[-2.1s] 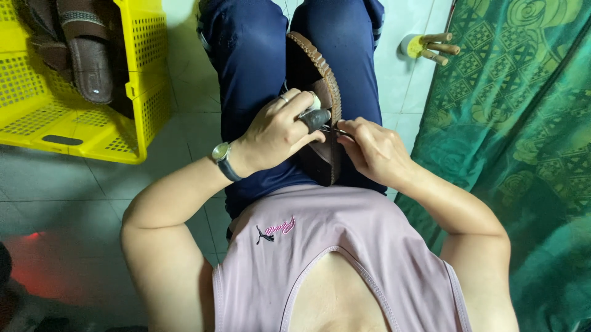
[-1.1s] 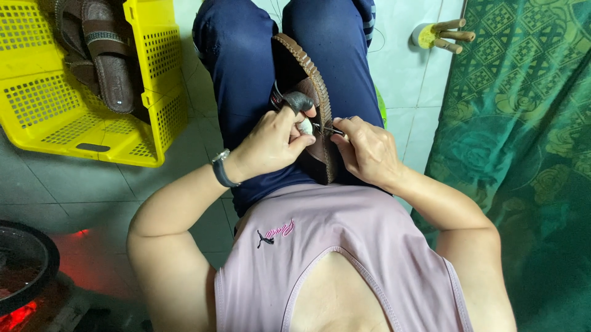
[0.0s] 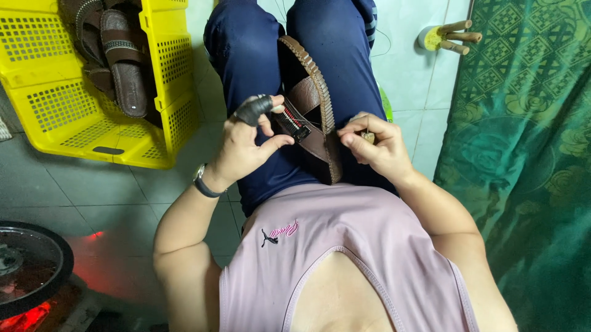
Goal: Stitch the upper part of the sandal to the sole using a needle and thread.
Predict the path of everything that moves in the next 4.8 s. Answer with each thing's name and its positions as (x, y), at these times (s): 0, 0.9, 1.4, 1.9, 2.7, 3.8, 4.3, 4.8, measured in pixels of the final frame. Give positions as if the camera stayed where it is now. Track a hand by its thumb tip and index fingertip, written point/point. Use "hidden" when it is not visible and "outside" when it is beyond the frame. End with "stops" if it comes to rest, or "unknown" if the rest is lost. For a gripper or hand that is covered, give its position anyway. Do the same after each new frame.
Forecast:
wooden-handled stitching awl: (366, 137) (363, 141) (394, 130) (427, 119) (361, 138) (394, 129) (397, 122) (348, 119)
thin dark thread: (319, 128) (320, 139) (288, 122) (355, 107) (335, 111) (281, 117) (267, 109) (255, 102)
left hand: (292, 134)/(282, 99) (309, 169)/(312, 136) (274, 117)/(253, 121) (280, 108)/(268, 87) (321, 91)/(326, 110) (266, 137)/(266, 123) (349, 124)/(336, 125) (161, 81)/(165, 81)
right hand: (341, 140)/(341, 134) (337, 141)/(330, 142) (544, 54)/(533, 64) (405, 97)/(410, 74) (349, 122)/(336, 109) (364, 124)/(370, 110) (376, 123)/(385, 109) (363, 124)/(348, 110)

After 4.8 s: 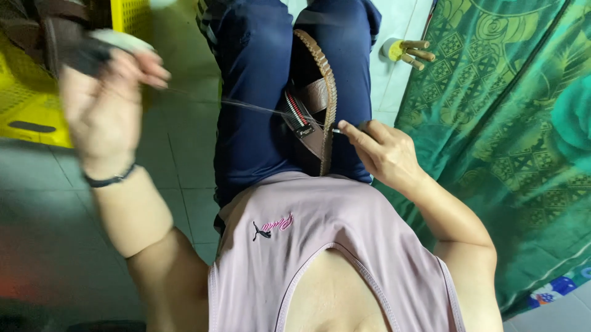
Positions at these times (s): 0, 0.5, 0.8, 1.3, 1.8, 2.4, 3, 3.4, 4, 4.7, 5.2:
brown sandal with striped strap: (313, 101) (314, 98) (315, 99) (314, 99) (300, 99) (306, 112) (306, 112) (311, 112) (310, 105) stops
wooden-handled stitching awl: (340, 132) (330, 125) (328, 122) (332, 131) (321, 137) (318, 135) (317, 140) (353, 148) (344, 154) (394, 140) (373, 141)
thin dark thread: (249, 106) (321, 129) hidden hidden hidden (305, 131) (307, 140) (335, 139) (316, 140) (331, 127) (343, 117)
left hand: (131, 67)/(136, 67) (316, 142)/(302, 132) (321, 139)/(310, 117) (318, 142)/(305, 125) (308, 129)/(299, 137) (296, 138)/(301, 134) (304, 141)/(302, 126) (315, 144)/(309, 141) (283, 137)/(275, 130) (288, 123)/(265, 124) (257, 106)/(250, 78)
right hand: (353, 138)/(342, 123) (357, 134)/(334, 118) (353, 138)/(332, 118) (329, 135)/(332, 121) (323, 137)/(324, 129) (317, 137)/(319, 130) (334, 146)/(319, 133) (360, 159)/(351, 142) (327, 152)/(324, 149) (411, 147)/(413, 138) (440, 91)/(437, 83)

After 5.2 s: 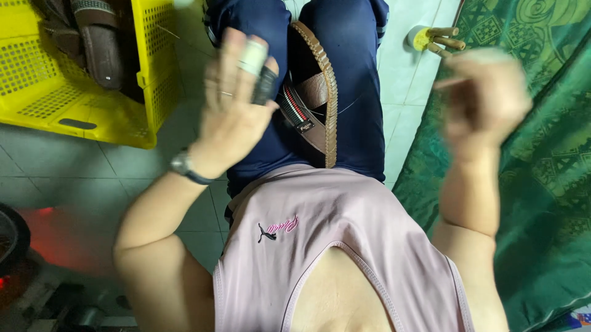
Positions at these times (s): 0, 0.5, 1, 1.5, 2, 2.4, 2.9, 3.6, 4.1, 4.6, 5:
wooden-handled stitching awl: (386, 132) (361, 133) (366, 138) (333, 113) (334, 109) (329, 114) (332, 109) (332, 115) (343, 122) (353, 128) (358, 140)
thin dark thread: (349, 106) (338, 129) (323, 117) (312, 109) (320, 113) (306, 97) (288, 76) (281, 79) (284, 79) (333, 119) (312, 119)
left hand: (263, 96)/(252, 67) (334, 126)/(336, 142) (326, 137)/(311, 127) (156, 85)/(134, 70) (325, 123)/(305, 110) (328, 128)/(317, 104) (325, 120)/(306, 120) (301, 114)/(303, 109) (320, 118)/(317, 109) (331, 123)/(314, 116) (286, 127)/(279, 109)
right hand: (460, 74)/(457, 65) (343, 126)/(334, 125) (344, 133)/(336, 125) (350, 115)/(337, 106) (361, 115)/(338, 102) (351, 124)/(333, 109) (338, 116)/(337, 107) (334, 117)/(331, 108) (359, 121)/(327, 107) (343, 147)/(342, 119) (336, 139)/(330, 136)

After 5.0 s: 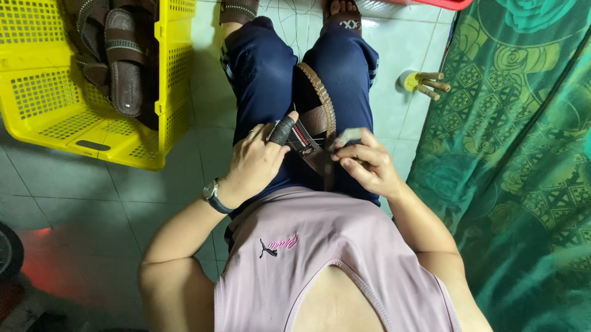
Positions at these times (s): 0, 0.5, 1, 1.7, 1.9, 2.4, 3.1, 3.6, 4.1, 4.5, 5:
brown sandal with striped strap: (314, 123) (314, 123) (314, 123) (314, 123) (314, 123) (314, 123) (313, 105) (320, 110) (314, 119) stops
wooden-handled stitching awl: (360, 161) (351, 148) (347, 153) (342, 159) (351, 152) (336, 130) (337, 132) (337, 133) (328, 134) (329, 133) (365, 146)
thin dark thread: (319, 141) (320, 138) (322, 135) (311, 120) (315, 125) (321, 133) (308, 117) (297, 103) (291, 106) (321, 137) (346, 140)
left hand: (295, 148)/(289, 132) (314, 147)/(314, 126) (209, 84)/(195, 65) (308, 82)/(314, 93) (331, 127)/(326, 131) (210, 131)/(185, 125) (327, 140)/(316, 126) (321, 133)/(313, 132) (307, 135)/(308, 126) (319, 143)/(317, 132) (341, 141)/(336, 125)
right hand: (340, 160)/(335, 157) (332, 145)/(336, 143) (501, 92)/(479, 108) (338, 138)/(329, 126) (334, 139)/(331, 131) (354, 137)/(340, 127) (360, 140)/(337, 118) (337, 138)/(337, 117) (336, 135)/(333, 130) (352, 139)/(333, 128) (375, 163)/(364, 132)

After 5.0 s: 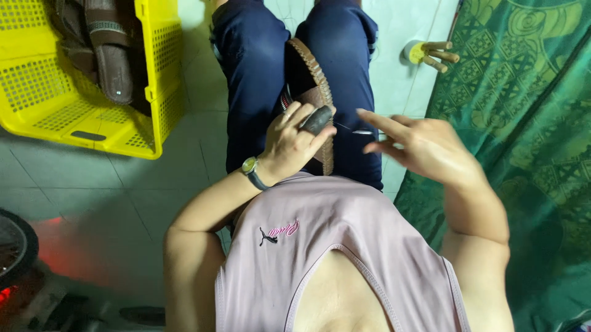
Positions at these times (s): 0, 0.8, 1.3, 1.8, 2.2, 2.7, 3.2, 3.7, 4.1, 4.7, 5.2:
wooden-handled stitching awl: (365, 133) (369, 149) (363, 141) (357, 133) (353, 127) (360, 124) (363, 152) (333, 110) (333, 107) (329, 103) (325, 99)
thin dark thread: (344, 126) (317, 120) (319, 118) (320, 116) hidden hidden hidden (317, 111) (318, 109) (318, 109) (321, 104)
left hand: (338, 129)/(331, 111) (303, 138)/(287, 128) (306, 125)/(296, 114) (194, 86)/(199, 44) (306, 138)/(325, 125) (324, 124)/(295, 109) (302, 112)/(295, 107) (236, 105)/(211, 116) (316, 80)/(335, 66) (320, 75)/(339, 69) (329, 83)/(344, 68)
right hand: (375, 151)/(363, 117) (338, 147)/(341, 145) (354, 124)/(357, 119) (561, 52)/(553, 37) (342, 121)/(337, 115) (339, 120)/(333, 119) (336, 163)/(330, 136) (353, 113)/(334, 102) (356, 113)/(337, 97) (366, 114)/(340, 96) (348, 106)/(331, 92)

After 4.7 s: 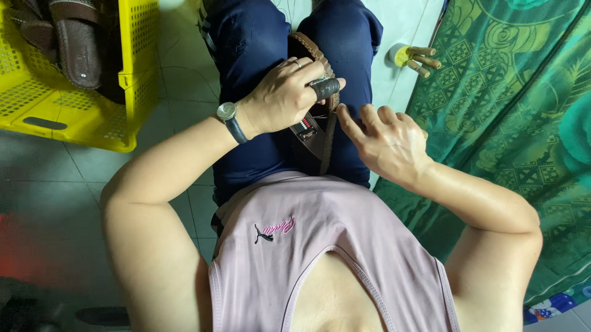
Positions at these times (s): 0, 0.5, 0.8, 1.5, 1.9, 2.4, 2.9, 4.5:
wooden-handled stitching awl: (328, 111) (324, 107) (356, 121) (334, 118) (335, 120) (349, 131) (362, 142) hidden
thin dark thread: (319, 116) (322, 113) (324, 111) (296, 101) (315, 121) (328, 129) (339, 137) hidden
left hand: (324, 84)/(343, 79) (330, 92)/(348, 78) (324, 104)/(299, 95) (312, 131)/(320, 125) (312, 130)/(311, 114) (324, 139)/(324, 114) (331, 144)/(333, 120) (165, 78)/(157, 50)
right hand: (365, 125)/(341, 106) (347, 115)/(331, 100) (350, 134)/(357, 95) (339, 126)/(337, 107) (339, 129)/(336, 111) (366, 133)/(338, 119) (353, 164)/(353, 119) (554, 59)/(543, 56)

